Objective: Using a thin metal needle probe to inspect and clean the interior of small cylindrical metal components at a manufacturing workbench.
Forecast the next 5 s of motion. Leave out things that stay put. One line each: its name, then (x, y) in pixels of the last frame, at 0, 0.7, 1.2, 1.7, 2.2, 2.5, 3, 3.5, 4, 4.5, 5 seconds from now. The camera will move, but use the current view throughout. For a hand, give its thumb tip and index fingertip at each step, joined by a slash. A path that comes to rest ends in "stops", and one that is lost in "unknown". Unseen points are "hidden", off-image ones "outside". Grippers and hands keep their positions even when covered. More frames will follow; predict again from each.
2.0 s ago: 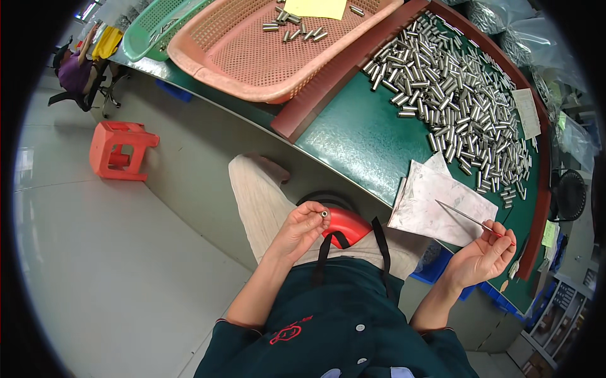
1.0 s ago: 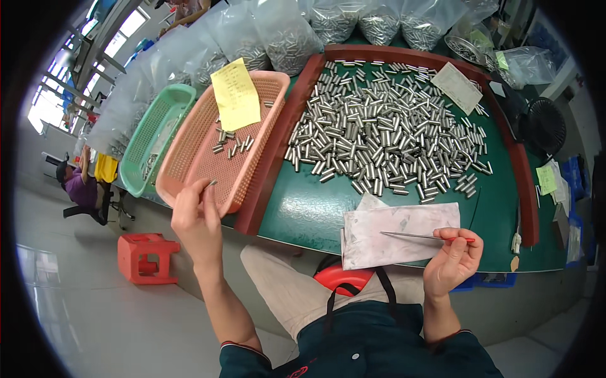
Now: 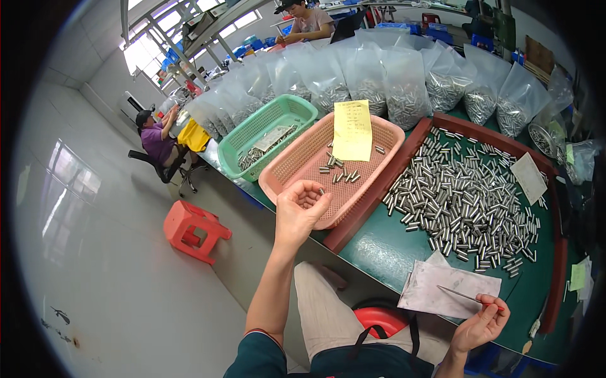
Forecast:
red-handled metal needle probe: (469, 298) (469, 299) (469, 301) (470, 302) (408, 320) (386, 319) (388, 323) (387, 321) (405, 315) (401, 314) (387, 320)
small steel tube: (321, 192) (327, 204) (331, 212) hidden hidden hidden hidden hidden hidden hidden hidden
small steel tube: hidden hidden hidden (417, 248) (361, 296) (362, 303) (364, 303) (355, 295) (363, 306) (361, 303) (356, 294)
left hand: (328, 194)/(321, 191) (371, 221)/(370, 220) (423, 249)/(428, 245) (410, 253)/(414, 244) (354, 299)/(358, 295) (357, 306)/(360, 301) (361, 307)/(362, 301) (363, 307)/(365, 294) (359, 310)/(366, 301) (357, 306)/(365, 301) (352, 299)/(353, 295)
right hand: (492, 307)/(495, 300) (491, 307)/(494, 303) (488, 311)/(491, 305) (487, 311)/(489, 306) (415, 347)/(431, 337) (390, 335)/(394, 329) (384, 334)/(397, 328) (402, 333)/(409, 330) (429, 321)/(434, 317) (425, 326)/(430, 320) (403, 334)/(406, 331)

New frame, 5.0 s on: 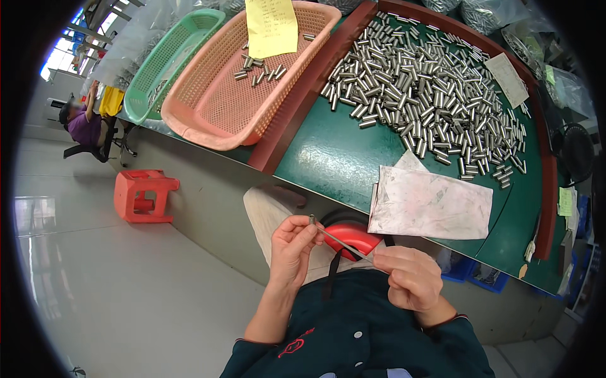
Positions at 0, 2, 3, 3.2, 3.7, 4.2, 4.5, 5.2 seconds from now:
small steel tube: (312, 220) (314, 220) (325, 227) (321, 223) (316, 220) (323, 223) stops
left hand: (308, 228)/(308, 222) (312, 228)/(309, 220) (322, 234)/(319, 226) (320, 231)/(317, 223) (313, 226)/(311, 219) (319, 229)/(318, 223) stops
right hand: (384, 272)/(388, 271) (364, 274)/(371, 266) (370, 268)/(377, 261) (367, 271)/(377, 259) (385, 270)/(384, 269) (381, 258)/(380, 256) (374, 262)/(374, 261) (365, 286)/(383, 272)

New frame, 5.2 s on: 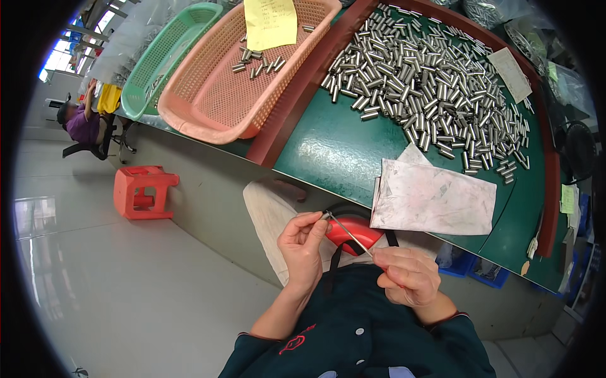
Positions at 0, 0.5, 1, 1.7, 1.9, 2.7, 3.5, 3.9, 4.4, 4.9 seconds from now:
red-handled metal needle probe: (365, 250) (366, 246) (365, 247) (365, 251) (361, 243) (362, 247) (467, 203) (464, 205) (461, 206) (466, 201)
small steel tube: (326, 215) (313, 214) (318, 219) (321, 220) (317, 216) (317, 216) (384, 215) (406, 208) (335, 226) (319, 231)
left hand: (320, 223)/(317, 215) (303, 217)/(309, 210) (308, 219)/(317, 216) (313, 221)/(321, 217) (308, 219)/(317, 215) (306, 214)/(316, 213) (376, 215)/(377, 203) (399, 212)/(401, 203) (338, 229)/(336, 219) (320, 237)/(314, 230)
right hand: (368, 282)/(386, 269) (386, 266)/(391, 260) (384, 263)/(388, 259) (374, 274)/(386, 265) (375, 266)/(383, 259) (377, 266)/(380, 264) (506, 224)/(505, 213) (504, 222)/(503, 211) (504, 224)/(503, 210) (510, 220)/(507, 205)

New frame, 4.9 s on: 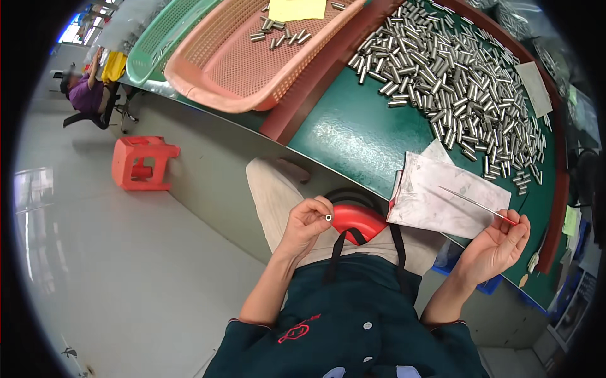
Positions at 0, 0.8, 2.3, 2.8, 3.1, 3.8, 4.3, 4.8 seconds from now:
small steel tube: (328, 217) (336, 229) (326, 200) (318, 194) (312, 187) (245, 95) hidden hidden
left hand: (328, 224)/(323, 216) (336, 238)/(330, 226) (320, 204)/(319, 192) (307, 199)/(307, 195) (303, 189)/(309, 189) (234, 107)/(227, 95) (417, 127)/(408, 126) (417, 132)/(408, 127)
right hand: (521, 232)/(520, 217) (522, 226)/(521, 212) (520, 227)/(518, 214) (518, 229)/(516, 216) (517, 229)/(516, 215) (510, 228)/(510, 218) (507, 228)/(508, 220) (505, 233)/(507, 225)

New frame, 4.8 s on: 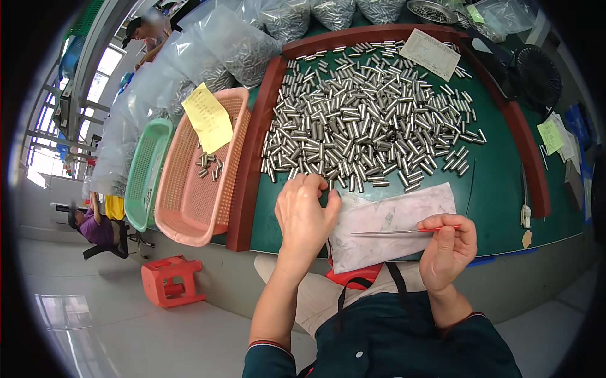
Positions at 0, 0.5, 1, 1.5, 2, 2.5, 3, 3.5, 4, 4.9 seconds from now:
red-handled metal needle probe: (406, 232) (383, 271) (322, 295) (321, 293) (323, 289) (325, 296) (322, 294) (319, 295) (324, 293) (329, 296)
small steel tube: (330, 185) (299, 266) (303, 278) (307, 278) (303, 279) (299, 274) (304, 277) (297, 273) (298, 270) (314, 275)
left hand: (330, 192)/(319, 193) (294, 276)/(293, 265) (297, 282)/(301, 279) (301, 283)/(305, 278) (298, 282)/(304, 278) (300, 280)/(299, 274) (308, 282)/(301, 277) (302, 279)/(296, 275) (301, 275)/(295, 272) (316, 281)/(309, 275)
right hand: (444, 228)/(444, 219) (421, 298)/(429, 274) (340, 317)/(341, 304) (335, 312)/(339, 301) (336, 304)/(339, 296) (340, 316)/(341, 309) (332, 310)/(329, 302) (334, 317)/(326, 310) (342, 320)/(333, 313) (338, 312)/(335, 303)

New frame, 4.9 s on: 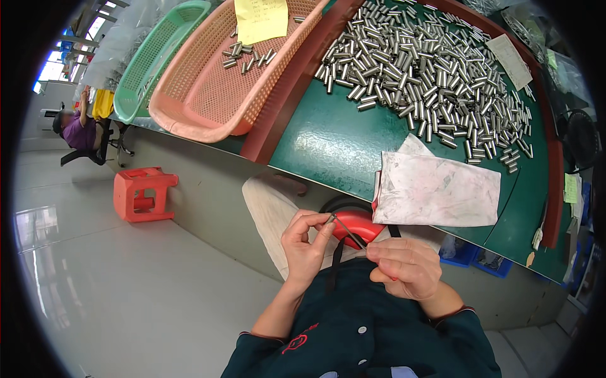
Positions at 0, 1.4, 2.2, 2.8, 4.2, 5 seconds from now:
red-handled metal needle probe: (365, 249) (366, 256) (384, 244) (465, 188) (465, 185) (468, 184)
small steel tube: (330, 218) (331, 220) (309, 207) (371, 195) (318, 225) (323, 218)
left hand: (330, 226)/(326, 217) (326, 223)/(332, 219) (307, 211)/(312, 202) (359, 203)/(355, 196) (307, 219)/(314, 222) (313, 217)/(320, 216)
right hand: (367, 271)/(378, 260) (369, 274)/(379, 266) (403, 269)/(416, 267) (504, 210)/(507, 195) (510, 208)/(509, 189) (512, 205)/(509, 187)

